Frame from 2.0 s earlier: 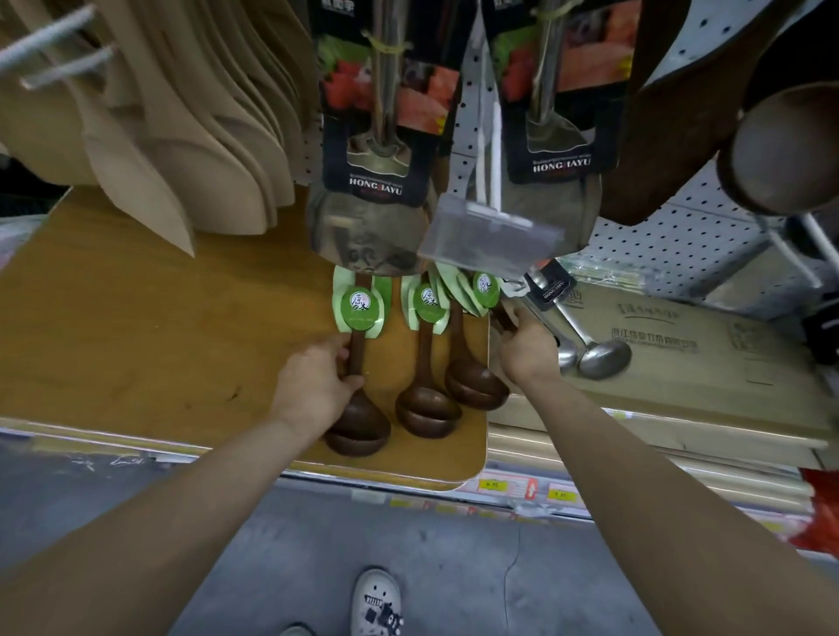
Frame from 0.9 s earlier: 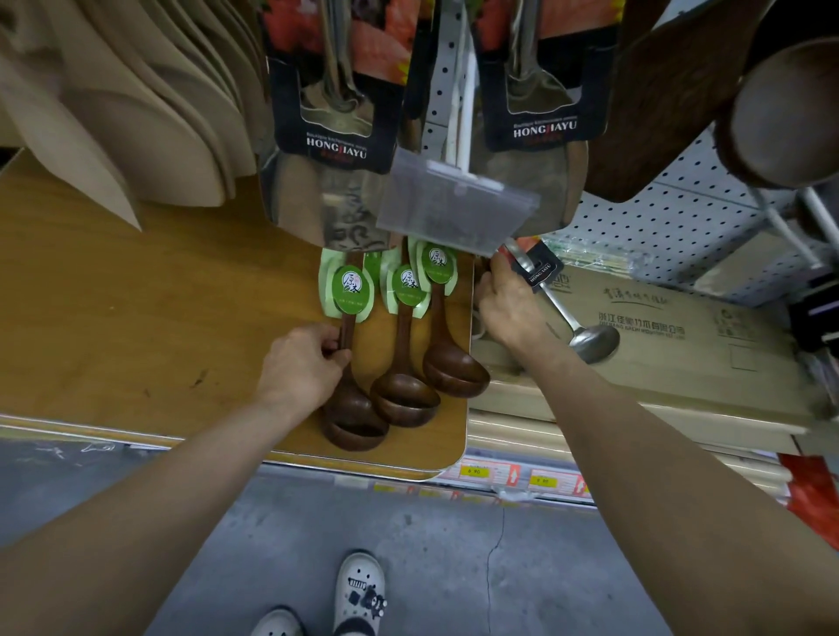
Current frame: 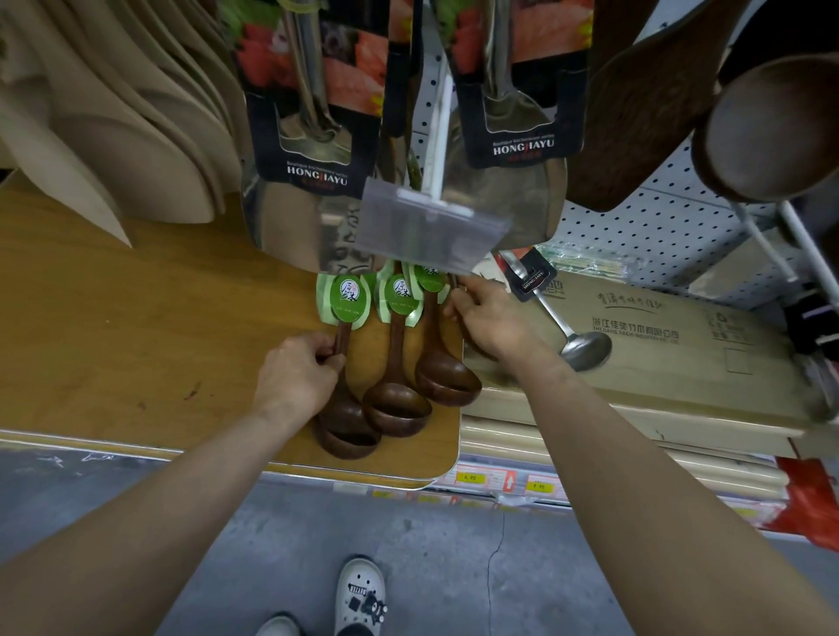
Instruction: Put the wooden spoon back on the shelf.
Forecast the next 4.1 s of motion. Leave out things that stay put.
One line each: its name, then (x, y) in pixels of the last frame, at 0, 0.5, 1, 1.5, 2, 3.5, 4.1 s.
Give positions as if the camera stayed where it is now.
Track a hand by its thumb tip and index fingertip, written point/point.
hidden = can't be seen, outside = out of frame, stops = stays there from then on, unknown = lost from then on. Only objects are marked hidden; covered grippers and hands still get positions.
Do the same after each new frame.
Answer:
dark wooden ladle with green card: (341, 346) (361, 346) (341, 379) (342, 393) (280, 521) hidden outside
dark wooden ladle with green card: (396, 336) (397, 340) (372, 373) (363, 387) (327, 498) hidden outside
dark wooden ladle with green card: (430, 317) (425, 332) (401, 352) (395, 371) (364, 471) hidden outside
dark wooden ladle with green card: (461, 304) (450, 326) (418, 358) (411, 379) (377, 510) hidden hidden
left hand: (338, 349)/(338, 340) (356, 355)/(372, 352) (338, 391)/(366, 381) (347, 396)/(364, 404) (330, 552)/(350, 532) unknown
right hand: (457, 290)/(442, 294) (427, 322)/(430, 323) (376, 367)/(393, 369) (364, 412)/(370, 398) (353, 478)/(347, 500) unknown

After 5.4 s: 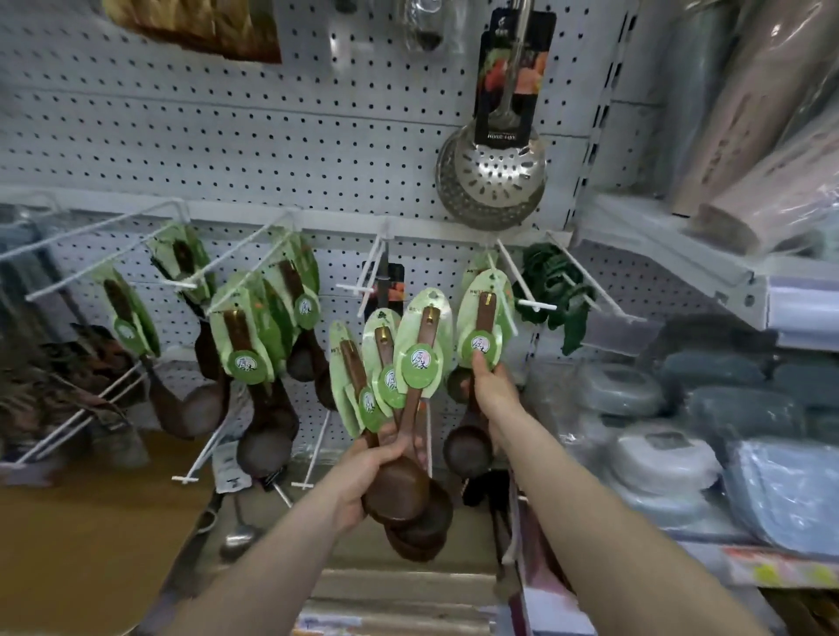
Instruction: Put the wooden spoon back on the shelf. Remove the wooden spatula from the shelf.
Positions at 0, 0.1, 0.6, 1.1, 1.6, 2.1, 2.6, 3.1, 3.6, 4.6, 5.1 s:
dark wooden ladle with green card: (372, 438) (374, 433) (395, 430) (375, 456) (362, 472) (366, 453) (375, 437) (342, 420) (352, 438) (400, 480) (391, 454)
dark wooden ladle with green card: (396, 417) (399, 411) (423, 415) (418, 441) (403, 457) (406, 440) (413, 426) (376, 413) (388, 428) (502, 457) (501, 446)
dark wooden ladle with green card: (413, 399) (418, 394) (442, 399) (438, 430) (489, 463) (500, 469) (498, 439) (456, 365) (450, 350) stops
dark wooden ladle with green card: (477, 375) (478, 359) (470, 340) (470, 340) (470, 340) (470, 340) (470, 340) hidden hidden hidden hidden
left hand: (416, 443)/(417, 435) (413, 442)/(412, 430) (428, 440)/(430, 427) (412, 466)/(417, 462) (394, 483)/(399, 477) (399, 462)/(404, 452) (412, 447)/(420, 441) (377, 426)/(378, 424) (385, 444)/(385, 437) (439, 480)/(429, 497) (403, 422)/(414, 452)
right hand: (477, 345)/(477, 359) (479, 338)/(485, 353) (492, 347)/(471, 362) (454, 392)/(460, 386) (489, 412)/(490, 406) (507, 425)/(507, 416) (502, 396)/(504, 389) (471, 331)/(474, 327) (460, 367)/(459, 368) (528, 380)/(511, 377) (524, 371)/(509, 370)

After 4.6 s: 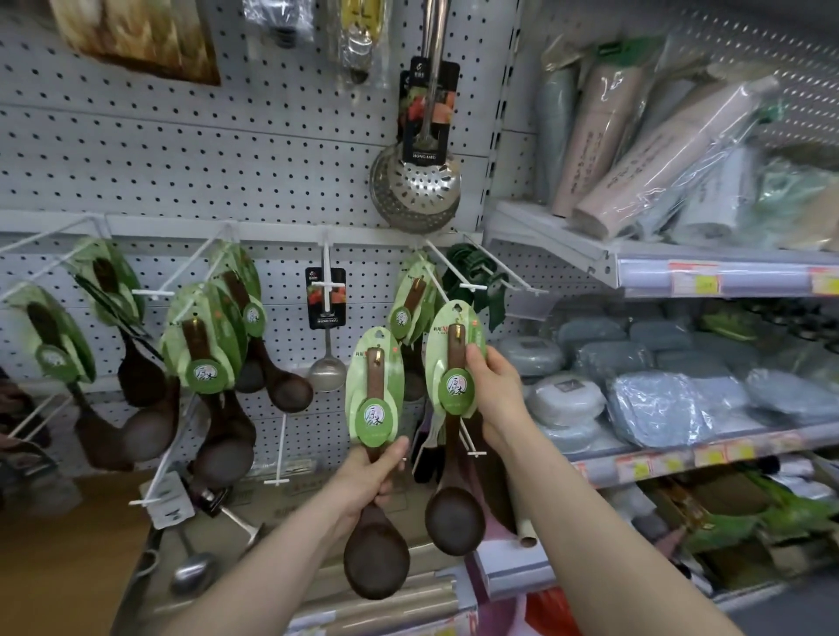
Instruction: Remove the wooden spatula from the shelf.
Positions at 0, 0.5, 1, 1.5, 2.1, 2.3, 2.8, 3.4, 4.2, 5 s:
dark wooden ladle with green card: (375, 449) (361, 431) (353, 415) (384, 429) (442, 431) (442, 426) (435, 396) (435, 378) stops
dark wooden ladle with green card: (454, 417) (450, 410) (435, 371) (423, 360) stops
left hand: (409, 440)/(402, 457) (371, 400)/(380, 426) (363, 397)/(369, 411) (397, 413)/(402, 421) (438, 456)/(455, 444) (440, 449)/(456, 435) (423, 435)/(423, 406) (409, 420)/(411, 396) (157, 627)/(170, 602) (167, 566)/(169, 561)
right hand: (469, 347)/(456, 347) (463, 343)/(452, 344) (447, 317)/(445, 320) (434, 344)/(424, 350) (471, 339)/(460, 347) (468, 332)/(458, 342) (456, 323)/(449, 333) (455, 372)/(453, 369) (250, 561)/(236, 567) (238, 527)/(232, 522)

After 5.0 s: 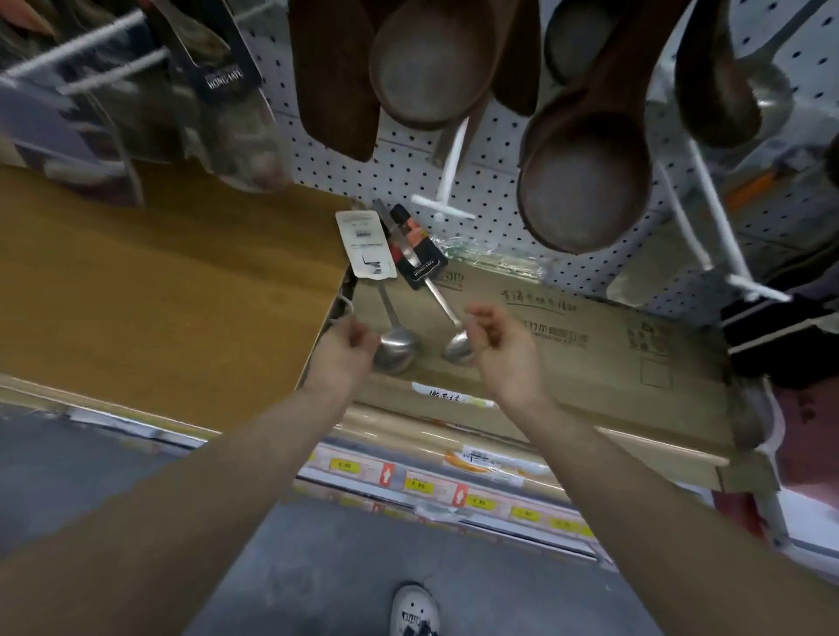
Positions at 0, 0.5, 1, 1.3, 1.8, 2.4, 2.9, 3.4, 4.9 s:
steel ladle with black card: (380, 283) (381, 285) (384, 289) (381, 299) (402, 343) (379, 454) (362, 575) outside (713, 239)
steel ladle with black card: (430, 283) (428, 281) (413, 302) (413, 301) (444, 335) (427, 456) outside hidden outside
left hand: (375, 331)/(374, 323) (383, 280)/(389, 275) (390, 297)/(390, 263) (385, 306)/(391, 274) (399, 342)/(401, 329) (372, 444)/(360, 431) (358, 608)/(366, 612) unknown
right hand: (472, 321)/(465, 310) (428, 278)/(447, 254) (409, 290)/(409, 285) (418, 280)/(418, 278) (435, 312)/(435, 308) (407, 422)/(410, 402) (481, 488)/(431, 465) unknown

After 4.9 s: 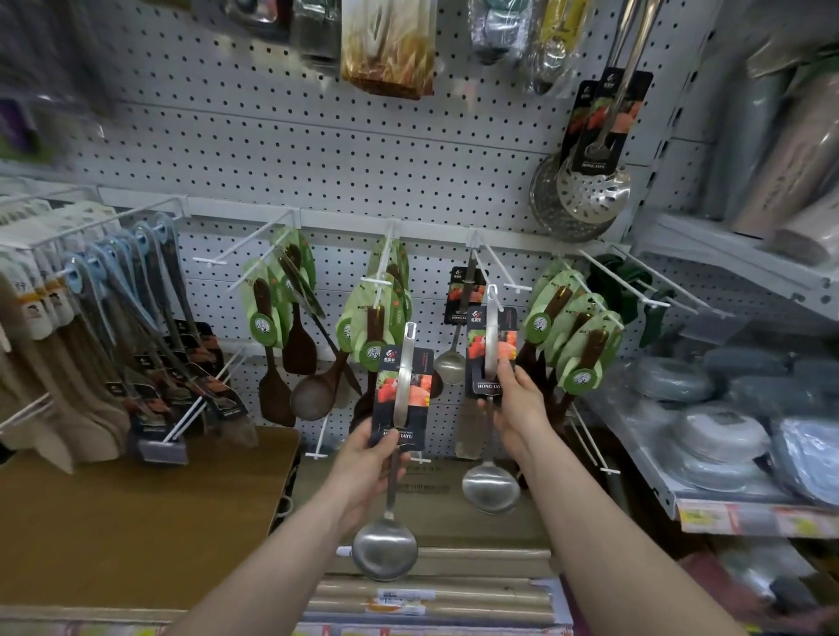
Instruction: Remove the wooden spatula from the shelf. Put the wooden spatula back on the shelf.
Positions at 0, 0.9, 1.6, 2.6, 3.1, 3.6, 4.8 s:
steel ladle with black card: (396, 449) (379, 437) (451, 455) (478, 395) (470, 365) stops
steel ladle with black card: (490, 397) (440, 332) stops
left hand: (396, 435)/(403, 422) (381, 421)/(384, 406) (454, 445)/(457, 428) (478, 385)/(482, 374) (462, 393)/(452, 374) (456, 415)/(455, 397) (569, 394)/(568, 371)
right hand: (500, 355)/(482, 363) (448, 326)/(445, 324) (473, 357)/(465, 363) (494, 312)/(488, 312) (505, 327)/(504, 323) (512, 404)/(509, 390) (623, 396)/(626, 378)

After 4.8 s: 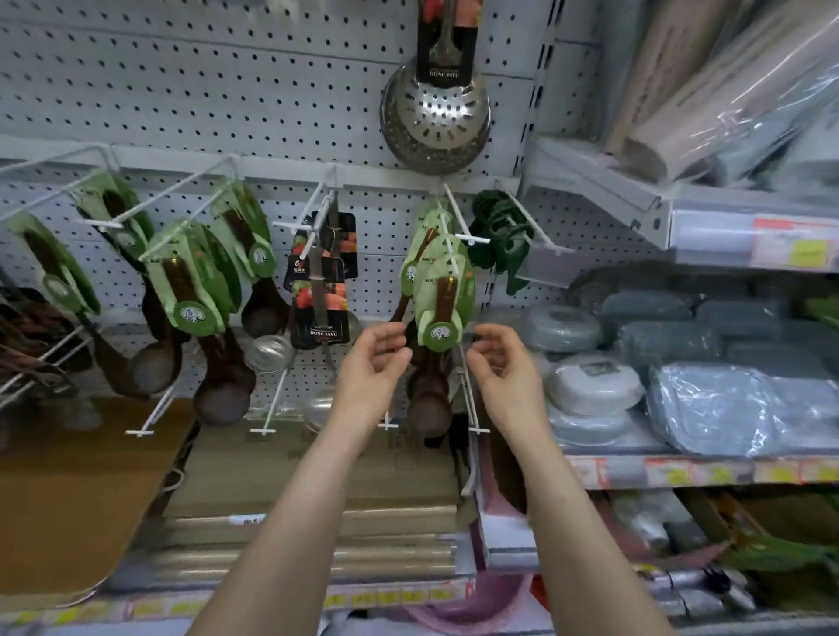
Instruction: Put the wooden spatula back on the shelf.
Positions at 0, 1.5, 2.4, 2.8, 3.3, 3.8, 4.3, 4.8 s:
dark wooden ladle with green card: (437, 350) (455, 358) (450, 358) (450, 358) (436, 340) stops
dark wooden ladle with green card: (405, 296) (409, 300) (421, 312) (427, 304) (429, 286) stops
left hand: (405, 352)/(405, 326) (399, 322)/(403, 301) (412, 322)/(417, 314) (415, 327)/(421, 313) (404, 313)/(405, 286) (421, 289)/(423, 255) (417, 201)/(429, 150) (422, 195)/(428, 199)
right hand: (470, 352)/(473, 331) (422, 350)/(428, 350) (417, 358)/(421, 363) (421, 366)/(433, 360) (446, 359)/(463, 330) (464, 335)/(479, 301) (503, 207)/(485, 195) (468, 194)/(460, 190)

